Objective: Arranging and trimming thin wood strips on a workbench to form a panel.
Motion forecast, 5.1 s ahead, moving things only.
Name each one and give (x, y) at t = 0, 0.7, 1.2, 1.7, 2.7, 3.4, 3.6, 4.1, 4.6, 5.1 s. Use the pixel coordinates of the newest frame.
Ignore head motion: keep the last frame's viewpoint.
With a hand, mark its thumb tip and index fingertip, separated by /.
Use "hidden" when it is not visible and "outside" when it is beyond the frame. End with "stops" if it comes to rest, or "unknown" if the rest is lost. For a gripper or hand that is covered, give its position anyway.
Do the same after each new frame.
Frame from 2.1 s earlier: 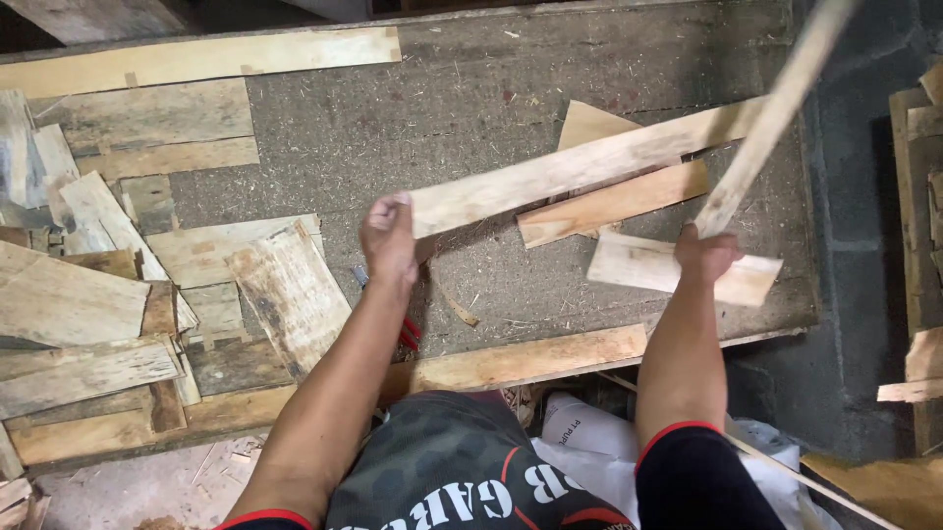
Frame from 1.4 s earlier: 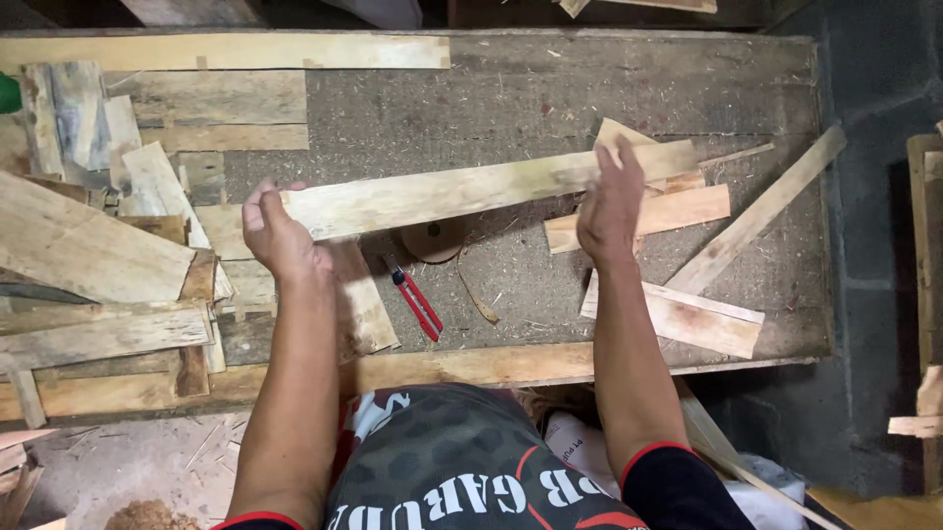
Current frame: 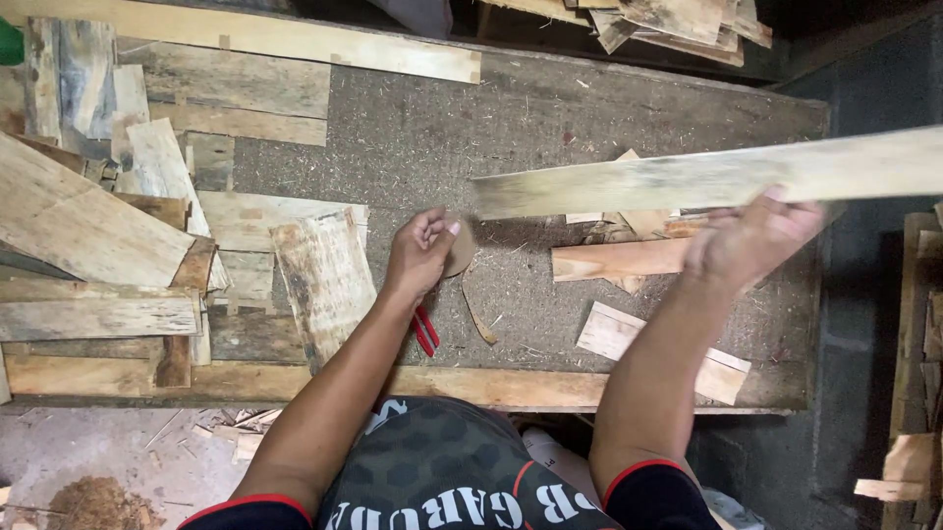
long pale wood strip: (722, 177) (625, 118) (644, 92) (643, 104) (638, 103) (636, 104) (636, 104) (638, 106) (638, 99) (635, 94)
left hand: (454, 227)/(443, 209) (457, 142)/(453, 129) (485, 112)/(474, 85) (449, 119)/(456, 91) (452, 127)/(459, 93) (454, 126)/(461, 86) (451, 131)/(460, 94) (441, 130)/(462, 96) (443, 119)/(458, 91) (444, 123)/(461, 92)
right hand: (782, 185)/(795, 178) (622, 134)/(632, 131) (642, 109)/(650, 107) (593, 110)/(589, 120) (588, 111)/(586, 120) (588, 112)/(584, 120) (590, 112)/(589, 119) (592, 110)/(592, 124) (560, 117)/(582, 91) (555, 119)/(574, 96)

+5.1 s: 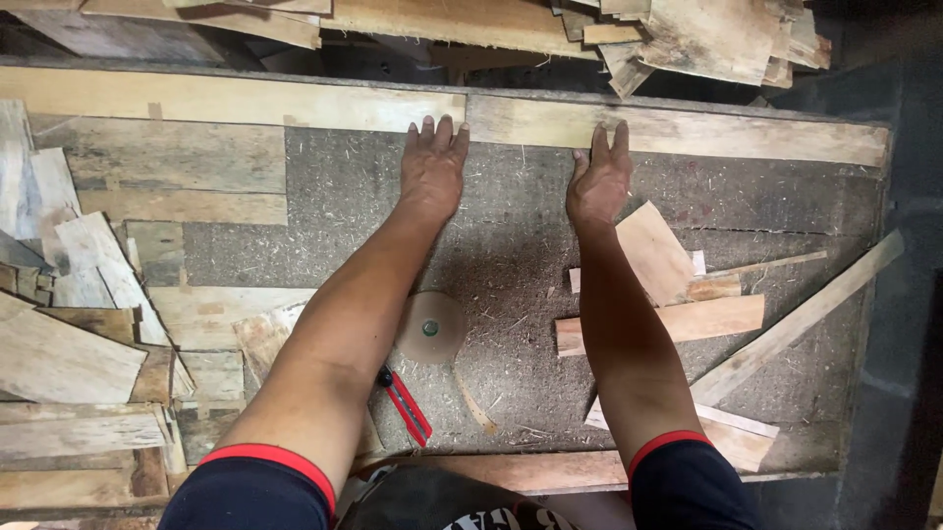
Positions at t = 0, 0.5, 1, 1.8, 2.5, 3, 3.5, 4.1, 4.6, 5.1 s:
left hand: (445, 164)/(464, 123) (431, 165)/(461, 125) (429, 162)/(461, 121) (427, 165)/(475, 123) (435, 164)/(475, 127) (441, 163)/(476, 129) (440, 163)/(479, 128) (440, 162)/(475, 126) (453, 218)/(470, 174) (306, 421)/(301, 407)
right hand: (577, 154)/(601, 126) (579, 149)/(591, 109) (600, 124)/(606, 123) (577, 166)/(572, 109) (576, 141)/(584, 112) (682, 138)/(744, 144) (672, 140)/(744, 139) (688, 142)/(763, 143) (559, 344)/(588, 326) (452, 418)/(451, 397)

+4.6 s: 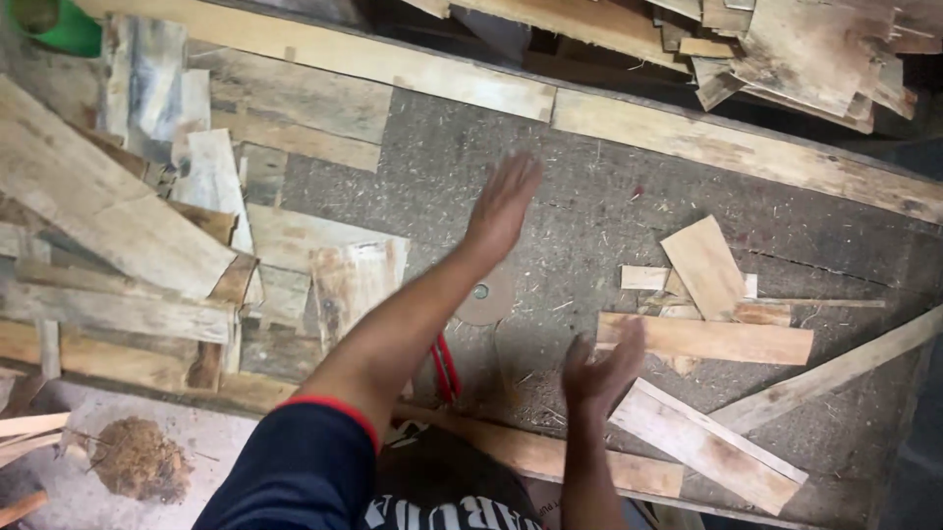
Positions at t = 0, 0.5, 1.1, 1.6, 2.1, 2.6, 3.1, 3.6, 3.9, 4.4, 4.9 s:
short stained wood sheet: (355, 291) (355, 291) (371, 304) (348, 283) (344, 263) (337, 242) (347, 253) (356, 270) (363, 269) (384, 226) (415, 201)
brown tape roll: (482, 293) (482, 293) (482, 293) (482, 293) (482, 293) (482, 293) (482, 293) (487, 272) (513, 280) (513, 291) (526, 294)
left hand: (512, 198)/(537, 158) (342, 361)/(340, 347) (345, 336)/(345, 326) (298, 305)/(295, 293) (295, 291)/(297, 282) (305, 280)/(308, 274) (307, 286)/(308, 276) (313, 294)/(314, 285) (317, 289)/(317, 280) (355, 264)/(356, 263) (416, 253)/(407, 245)
right hand: (592, 336)/(626, 320) (477, 385)/(479, 365) (412, 363)/(414, 348) (392, 361)/(395, 346) (385, 346)/(391, 329) (381, 328)/(389, 326) (423, 333)/(431, 336) (457, 303)/(474, 271) (478, 306)/(498, 282) (457, 299)/(480, 283) (465, 273)/(479, 264)

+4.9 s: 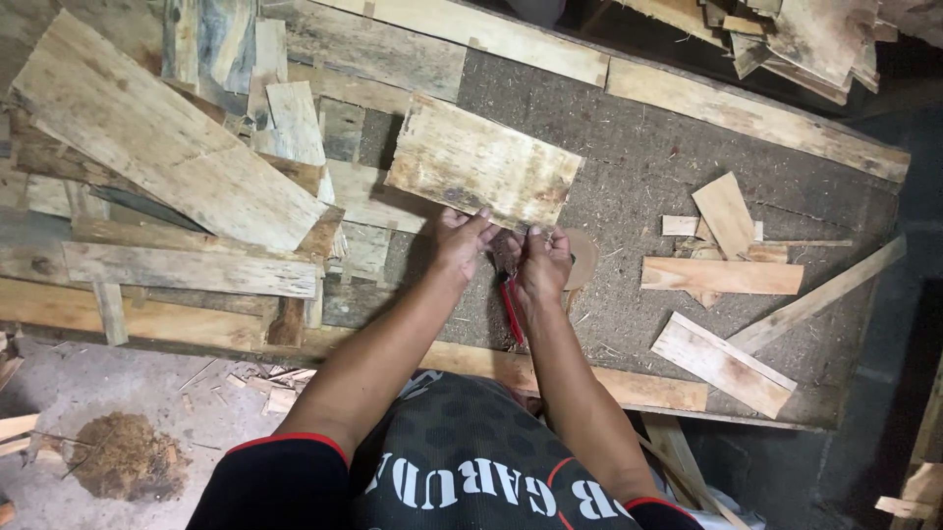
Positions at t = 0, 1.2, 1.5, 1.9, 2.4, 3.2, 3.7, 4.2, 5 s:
short stained wood sheet: (483, 163) (469, 189) (461, 198) (450, 257) (442, 276) (430, 273) (412, 274) (416, 300) (416, 300)
wide pale wood sheet: (165, 141) (165, 141) (165, 141) (165, 141) (153, 156) (156, 153) (159, 129) (166, 126) (448, 245)
left hand: (488, 210)/(471, 206) (378, 219)/(376, 204) (377, 217)/(374, 194) (362, 261)/(361, 250) (229, 219)/(178, 223) (196, 215)/(180, 216) (171, 197)/(156, 194) (77, 161)/(69, 151) (377, 216)/(398, 200)
right hand: (536, 227)/(545, 220) (529, 232)/(539, 224) (522, 239)/(532, 231) (512, 284)/(512, 284) (494, 312)/(503, 307) (490, 316)/(495, 310) (471, 320)/(483, 314) (457, 306)/(468, 297) (577, 215)/(584, 211)

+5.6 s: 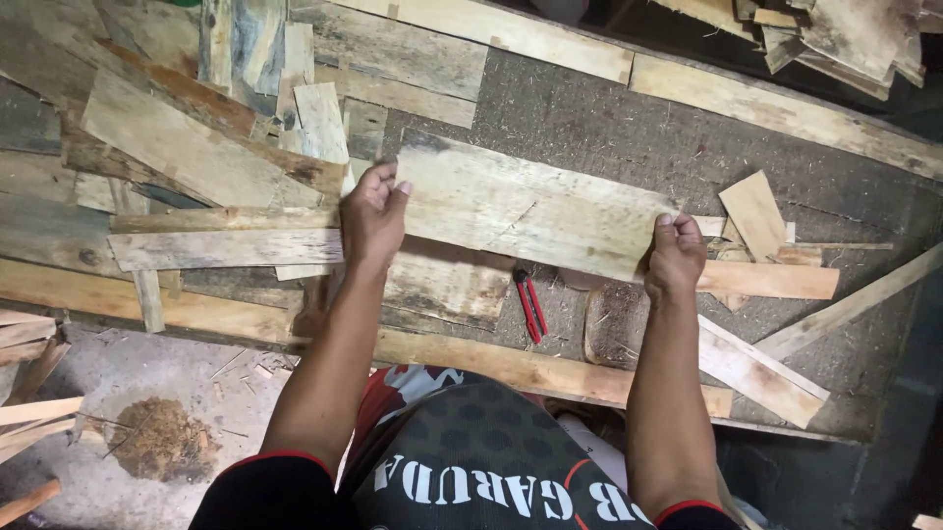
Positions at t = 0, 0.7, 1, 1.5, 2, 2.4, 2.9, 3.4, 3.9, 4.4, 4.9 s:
wide pale wood sheet: (530, 206) (569, 151) (581, 137) (580, 140) (570, 136) stops
left hand: (407, 184)/(392, 163) (455, 130)/(449, 118) (457, 117)/(461, 100) (444, 117)/(458, 97) (465, 157)/(470, 114) (464, 157)/(470, 116) (464, 157)/(469, 113) (462, 156)/(468, 115) (439, 132)/(467, 114) (459, 147)/(468, 112) (439, 125)/(466, 110)
right hand: (667, 213)/(663, 217) (640, 190)/(635, 189) (649, 177)/(641, 177) (647, 170)/(637, 174) (637, 177)/(636, 179) (658, 190)/(674, 194) (651, 193)/(670, 197) (649, 193)/(668, 195) (649, 192)/(669, 194) (648, 192)/(667, 195) (664, 204)/(667, 195)

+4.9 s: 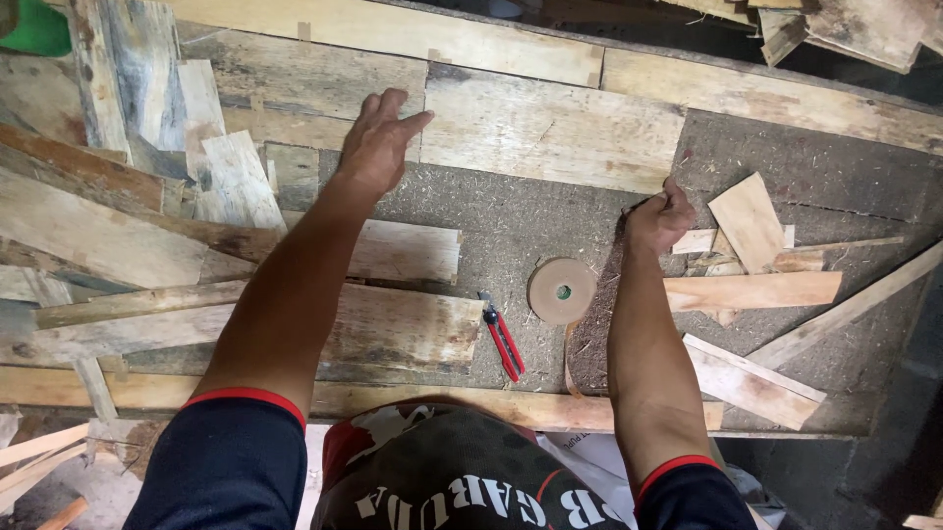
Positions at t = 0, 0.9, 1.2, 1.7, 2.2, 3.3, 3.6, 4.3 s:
red utility knife: (501, 339) (501, 339) (501, 339) (497, 330) (514, 344) (768, 108) (765, 94) (763, 97)
left hand: (401, 141)/(431, 118) (421, 115)/(421, 96) (405, 134)/(438, 105) (411, 179)/(425, 139) (467, 237)/(454, 198) (613, 128)/(588, 72) stops
right hand: (664, 197)/(668, 185) (657, 206)/(684, 193) (537, 304)/(537, 299) (494, 345)/(514, 330) (515, 354)/(528, 346) (727, 132)/(744, 136) (722, 117)/(739, 124) (724, 116)/(741, 124)

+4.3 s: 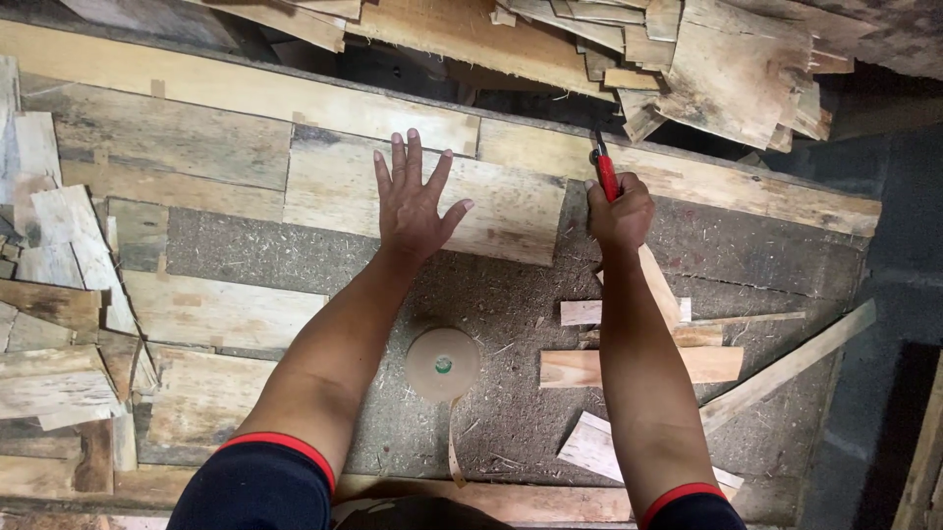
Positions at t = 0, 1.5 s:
red utility knife: (604, 171) (516, 166)
right hand: (590, 184)/(608, 192) (525, 167)/(528, 170)

